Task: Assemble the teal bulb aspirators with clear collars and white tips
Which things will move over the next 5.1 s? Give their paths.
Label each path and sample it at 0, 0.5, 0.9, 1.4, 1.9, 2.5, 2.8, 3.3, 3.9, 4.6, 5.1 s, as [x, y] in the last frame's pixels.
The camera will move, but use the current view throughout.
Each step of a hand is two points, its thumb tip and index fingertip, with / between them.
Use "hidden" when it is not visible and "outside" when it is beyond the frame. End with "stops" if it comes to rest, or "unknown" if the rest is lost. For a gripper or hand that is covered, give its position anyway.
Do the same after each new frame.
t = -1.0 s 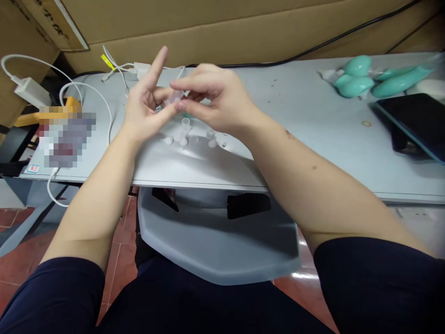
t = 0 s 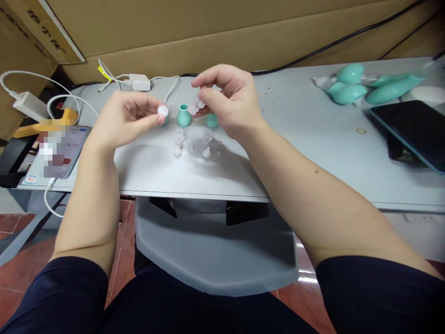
teal bulb: [165, 120] [165, 120] [165, 120] [165, 120] [162, 114] [166, 95] [173, 99] [170, 100] [169, 100] [167, 108] [164, 103]
clear plastic collar: [196, 105] [199, 98] [195, 103] [180, 114] [197, 101] [200, 81] [195, 87] [192, 91] [189, 93] [188, 102] [185, 96]
white nozzle tip: [163, 111] [177, 86] [155, 108] [154, 136] stops
left hand: [171, 122]/[168, 114] [205, 110]/[204, 92] [162, 115]/[166, 108] [155, 141]/[155, 137] [169, 120]/[160, 107] [183, 101]/[185, 76] [191, 103]/[187, 78] [189, 103]/[180, 92] [189, 100]/[182, 87] [183, 110]/[178, 101] [189, 108]/[181, 94]
right hand: [186, 86]/[193, 85] [193, 84]/[202, 72] [184, 88]/[192, 87] [169, 116]/[171, 112] [188, 84]/[194, 86] [204, 73]/[207, 65] [197, 83]/[203, 72] [192, 85]/[199, 77] [185, 89]/[195, 87] [181, 97]/[187, 104] [182, 92]/[186, 92]

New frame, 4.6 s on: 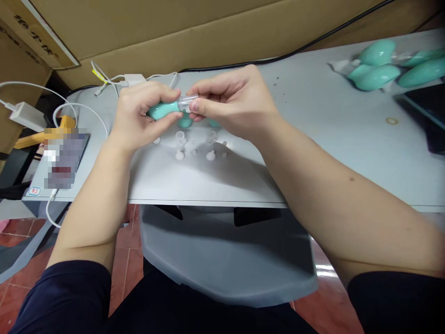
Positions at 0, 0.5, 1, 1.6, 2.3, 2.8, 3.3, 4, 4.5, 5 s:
teal bulb: [164, 110] [160, 106] [151, 99] [140, 91] [167, 105] [165, 108] [167, 112] [168, 112] [169, 114] [165, 110]
clear plastic collar: [186, 103] [182, 97] [169, 86] [156, 75] [185, 94] [184, 97] [186, 105] [186, 107] [185, 109] [184, 103]
white nozzle tip: [157, 141] [157, 141] [157, 141] [167, 132] [201, 86] [199, 92] [195, 102] [197, 103] [195, 108] [199, 98]
right hand: [178, 100]/[185, 106] [178, 94]/[182, 94] [164, 128]/[161, 128] [183, 116]/[176, 133] [204, 86]/[208, 82] [201, 93]/[201, 85] [204, 98]/[193, 102] [196, 103]/[197, 100] [198, 110]/[200, 112] [190, 107]/[197, 91]

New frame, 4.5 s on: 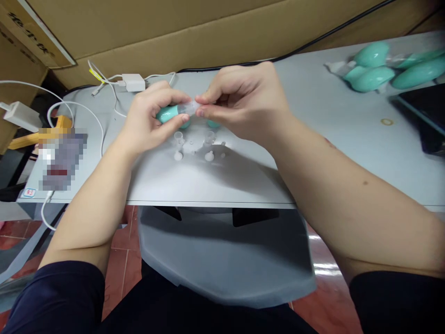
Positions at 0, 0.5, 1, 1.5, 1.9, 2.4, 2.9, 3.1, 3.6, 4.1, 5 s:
teal bulb: [168, 114] [163, 110] [166, 113] [165, 107] [157, 108] [163, 110] stops
clear plastic collar: [184, 109] [183, 103] [184, 107] [185, 97] [153, 90] [158, 96] stops
white nozzle tip: [194, 108] [198, 97] [195, 104] [199, 90] [149, 75] [154, 85] stops
white nozzle tip: [178, 155] [178, 155] [178, 155] [178, 155] [178, 155] [178, 155] [178, 155] [178, 155] [178, 153] [183, 104] [189, 99]
left hand: [194, 120]/[188, 105] [193, 113]/[186, 100] [192, 117]/[190, 103] [191, 102]/[186, 94] [168, 83]/[148, 80] [163, 91]/[156, 66] [179, 157]/[176, 147] [178, 160]/[176, 151] [177, 157]/[177, 157] [187, 107]/[172, 106] [188, 103]/[176, 107]
right hand: [197, 110]/[199, 112] [189, 107]/[196, 91] [195, 111]/[197, 104] [183, 102]/[185, 81] [191, 134]/[197, 138] [192, 153]/[196, 159] [194, 152]/[203, 161] [197, 147]/[203, 159] [198, 143]/[196, 157] [188, 97]/[200, 97] [187, 98]/[196, 99]

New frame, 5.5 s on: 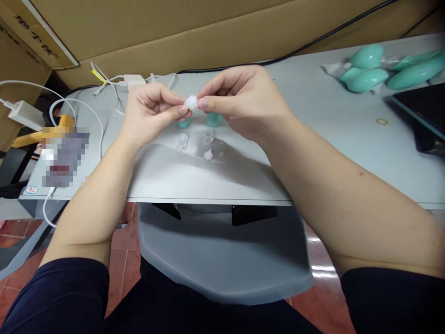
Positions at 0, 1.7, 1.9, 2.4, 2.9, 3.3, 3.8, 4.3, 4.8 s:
clear plastic collar: [184, 141] [184, 141] [184, 141] [182, 143] [183, 140] [183, 125] [186, 109] stops
white nozzle tip: [191, 102] [177, 153] [178, 158] stops
left hand: [189, 106]/[177, 108] [172, 155]/[178, 157] [169, 157]/[179, 161] [175, 145]/[188, 142] [180, 143]/[186, 144] [188, 122]/[188, 126] [189, 91]/[194, 100] [192, 93]/[195, 104] [193, 94]/[195, 101]
right hand: [191, 111]/[201, 100] [198, 138]/[193, 145] [199, 140]/[197, 147] [199, 138]/[197, 146] [203, 137]/[200, 149] [198, 131]/[193, 139] [191, 106]/[198, 104] [182, 107]/[197, 103] [180, 107]/[200, 103]

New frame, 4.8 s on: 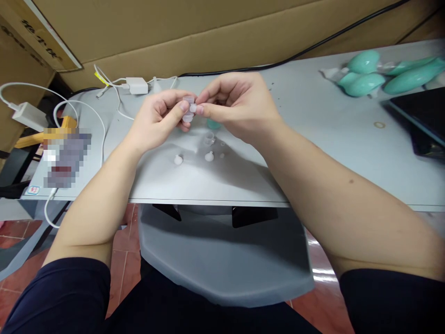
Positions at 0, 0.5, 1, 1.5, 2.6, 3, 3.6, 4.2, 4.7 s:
teal bulb: [185, 116] [185, 116] [185, 116] [185, 116] [185, 119] [190, 113] [180, 110] [176, 109] [177, 113]
clear plastic collar: [188, 111] [190, 112] [190, 107] [190, 107] [212, 83] [208, 79] [203, 91] [199, 98] [200, 105]
small translucent valve disc: [193, 108] [193, 111] hidden hidden hidden [209, 71] [205, 82] [200, 95] [202, 101]
left hand: [195, 97]/[196, 104] [198, 99]/[198, 113] [205, 101]/[203, 100] [198, 102]/[196, 97] [183, 124]/[184, 117] [190, 105]/[188, 107] [200, 105]/[192, 111] [193, 108]/[184, 106] [194, 113]/[185, 110]
right hand: [182, 110]/[201, 106] [182, 111]/[200, 102] [189, 109]/[194, 108] [189, 110]/[189, 111] [201, 88]/[220, 74] [201, 71]/[212, 81] [196, 90]/[208, 89] [192, 101]/[199, 104] [190, 111]/[199, 109]

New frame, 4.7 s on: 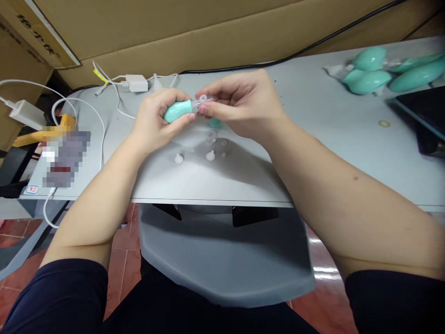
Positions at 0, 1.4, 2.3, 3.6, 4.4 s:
teal bulb: [178, 111] [170, 106] [170, 109] [174, 116] [187, 115]
clear plastic collar: [201, 103] [192, 99] [187, 101] [191, 107] [185, 100]
white nozzle tip: [179, 159] [179, 159] [209, 90] [200, 102] [186, 85]
small translucent valve disc: [203, 98] [190, 96] [184, 101] [190, 107] [184, 101]
left hand: [195, 111]/[186, 108] [191, 108]/[184, 100] [187, 108]/[182, 103] [192, 112]/[193, 104] [194, 103]/[187, 94]
right hand: [191, 108]/[200, 107] [187, 101]/[202, 95] [194, 88]/[211, 94] unknown

